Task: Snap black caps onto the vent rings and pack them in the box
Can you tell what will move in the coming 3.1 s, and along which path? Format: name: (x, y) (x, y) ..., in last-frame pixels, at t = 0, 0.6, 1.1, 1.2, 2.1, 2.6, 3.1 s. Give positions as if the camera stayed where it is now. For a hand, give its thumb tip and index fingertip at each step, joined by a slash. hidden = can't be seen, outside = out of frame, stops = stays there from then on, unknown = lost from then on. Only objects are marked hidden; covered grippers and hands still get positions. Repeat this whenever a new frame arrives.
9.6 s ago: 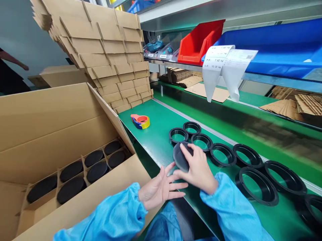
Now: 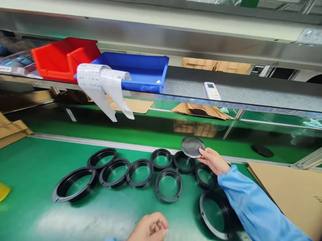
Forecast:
black louvered vent cap: (193, 147) outside outside outside outside outside outside
left hand: (169, 232)/(167, 228) outside/(125, 214) outside/(128, 226) outside/(129, 223) (114, 234)/(139, 215) (118, 229)/(144, 214) (121, 227)/(145, 214)
right hand: (197, 148)/(203, 155) outside outside/(135, 232) (137, 236)/(135, 231) outside (160, 236)/(144, 239) (162, 232)/(146, 237)

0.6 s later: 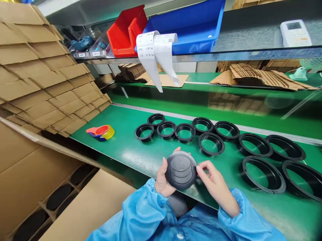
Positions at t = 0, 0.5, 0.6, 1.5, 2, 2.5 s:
black louvered vent cap: (181, 170) (187, 175) (186, 175) (188, 174) (191, 174) (191, 174)
left hand: (165, 157)/(179, 150) (174, 168)/(183, 155) (172, 164)/(183, 154) (175, 156)/(187, 154) (177, 155)/(191, 154) (177, 155)/(191, 155)
right hand: (196, 168)/(195, 170) (188, 162)/(188, 160) (191, 161)/(187, 159) (198, 171)/(191, 165) (207, 165)/(193, 166) (208, 164)/(194, 165)

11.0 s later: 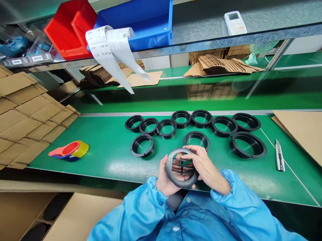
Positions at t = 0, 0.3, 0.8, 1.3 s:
left hand: (168, 155)/(186, 152) (169, 152)/(186, 149) (170, 154)/(188, 149) (175, 153)/(192, 156)
right hand: (193, 159)/(181, 159) (199, 157)/(187, 156) (201, 159)/(189, 156) (182, 191)/(180, 154)

